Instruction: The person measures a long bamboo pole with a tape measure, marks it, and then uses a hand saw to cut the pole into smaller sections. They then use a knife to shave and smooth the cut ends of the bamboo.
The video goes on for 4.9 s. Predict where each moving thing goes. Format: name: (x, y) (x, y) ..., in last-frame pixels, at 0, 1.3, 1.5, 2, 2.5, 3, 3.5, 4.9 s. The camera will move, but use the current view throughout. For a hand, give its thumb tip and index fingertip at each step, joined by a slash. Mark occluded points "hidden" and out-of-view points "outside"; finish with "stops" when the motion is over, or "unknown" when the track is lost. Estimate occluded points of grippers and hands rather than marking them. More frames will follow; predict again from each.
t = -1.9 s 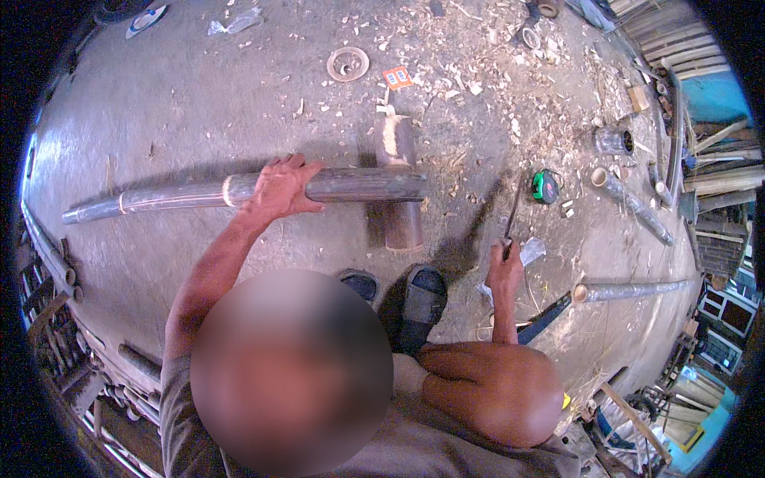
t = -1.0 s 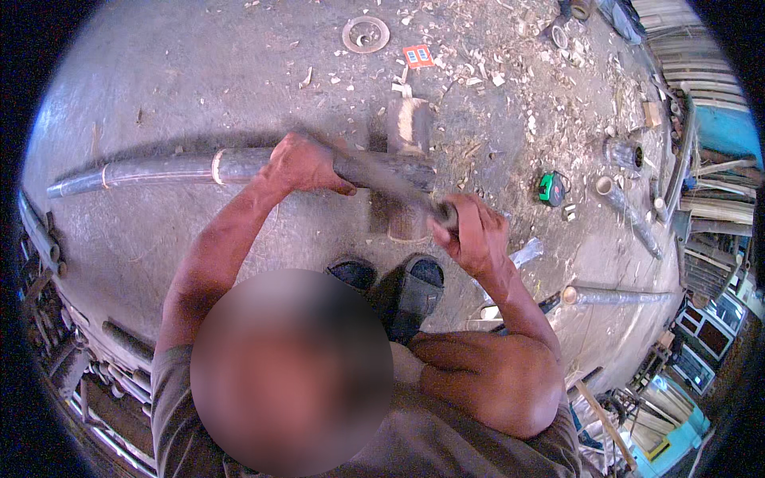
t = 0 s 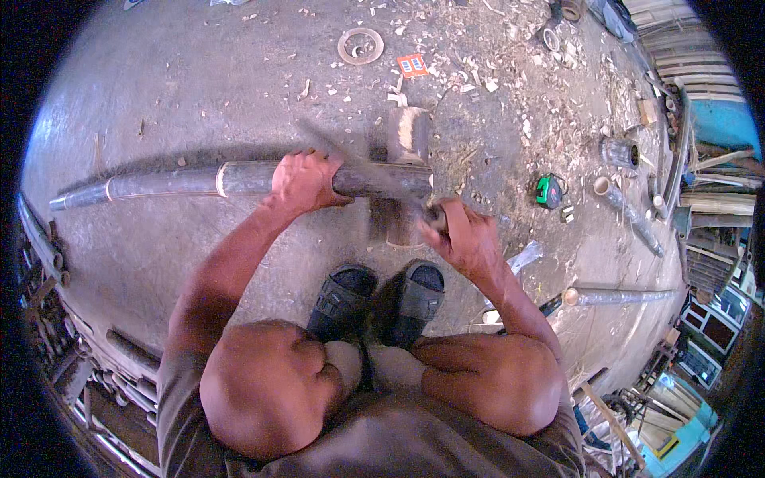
machete knife: (380, 179) (432, 164) (438, 167) (438, 162) (376, 175) (429, 161) (390, 167) (443, 169)
left hand: (349, 202)/(334, 164) (351, 200)/(338, 161) (355, 200)/(343, 159) (363, 201)/(350, 164) (362, 202)/(350, 167) (365, 198)/(346, 162) (358, 199)/(345, 164) (369, 198)/(357, 163)
right hand: (425, 222)/(449, 213) (450, 207)/(467, 205) (455, 209)/(472, 206) (444, 208)/(464, 203) (427, 217)/(451, 208) (444, 213)/(462, 207) (430, 220)/(452, 210) (458, 216)/(476, 209)

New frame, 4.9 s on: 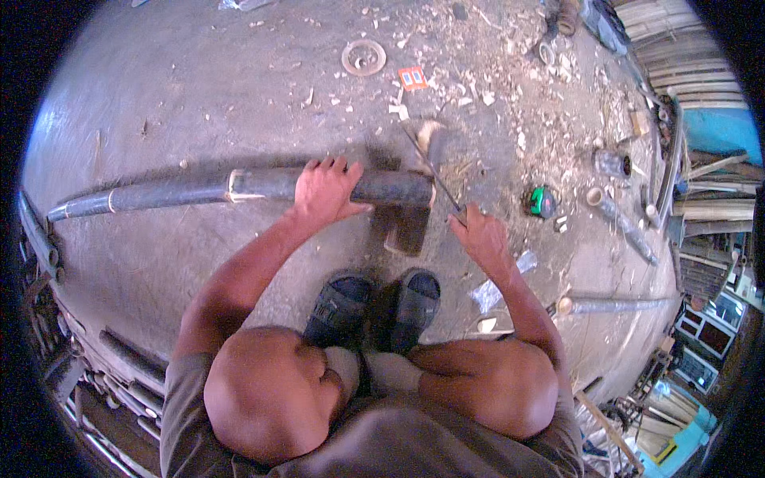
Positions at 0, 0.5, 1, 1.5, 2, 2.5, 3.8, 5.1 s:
long dark bamboo pole: (239, 185) (243, 185) (238, 190) (242, 184) (246, 187) (245, 190) (245, 190) (252, 195)
machete knife: (435, 176) (434, 169) (387, 170) (432, 169) (431, 174) (378, 193) (446, 177) (435, 176)
left hand: (364, 205)/(352, 170) (367, 207)/(352, 171) (360, 207)/(345, 171) (364, 205)/(356, 165) (376, 206)/(358, 169) (372, 207)/(355, 177) (370, 211)/(356, 173) (378, 212)/(361, 176)
right hand: (451, 221)/(468, 213) (449, 216)/(467, 210) (426, 228)/(446, 213) (448, 215)/(465, 208) (451, 223)/(469, 212) (429, 230)/(449, 219) (454, 218)/(471, 212) (452, 218)/(471, 216)

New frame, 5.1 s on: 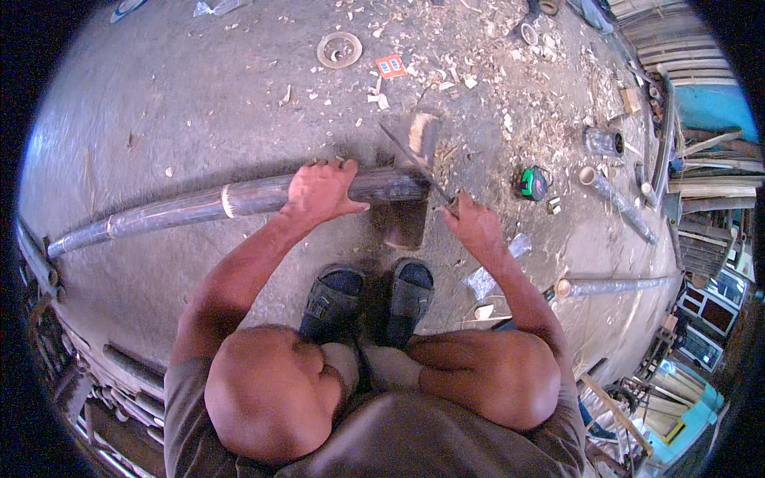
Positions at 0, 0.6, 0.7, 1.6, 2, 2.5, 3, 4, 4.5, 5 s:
long dark bamboo pole: (237, 200) (232, 205) (240, 200) (248, 204) (238, 208) (191, 218) (219, 220) (113, 56) hidden (432, 144)
machete knife: (420, 167) (375, 216) (437, 173) (382, 224) (436, 179) (458, 131) (485, 161) (460, 183) (579, 119) (599, 153)
left hand: (363, 209)/(344, 173) (354, 206)/(336, 174) (364, 207)/(352, 171) (369, 209)/(353, 173) (366, 211)/(350, 174) (334, 196)/(311, 162) (158, 210)/(170, 195) unknown
right hand: (439, 210)/(459, 207) (420, 224)/(441, 212) (447, 218)/(463, 208) (429, 237)/(448, 221) (446, 217)/(465, 210) (447, 175)/(452, 176) (465, 209)/(469, 216) (446, 215)/(445, 223) (556, 162)/(537, 182) (574, 205)/(551, 180)

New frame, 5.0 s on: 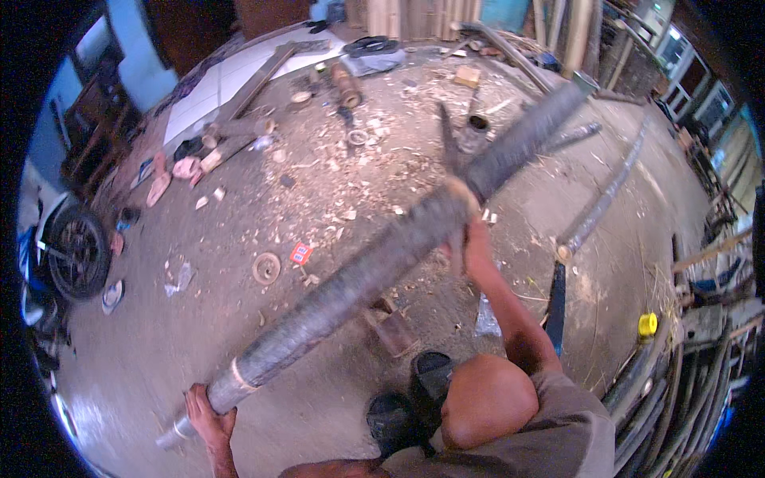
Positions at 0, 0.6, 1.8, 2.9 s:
long dark bamboo pole: (365, 275) (310, 360) (263, 376) (275, 372)
machete knife: (452, 161) (390, 271) (430, 285) (371, 308)
left hand: (224, 405)/(202, 385) (285, 396)/(262, 364) (368, 342)/(351, 314) (361, 344)/(347, 329)
right hand: (475, 213)/(450, 216) (412, 316)/(415, 300) (442, 313)/(448, 316) (407, 321)/(412, 304)

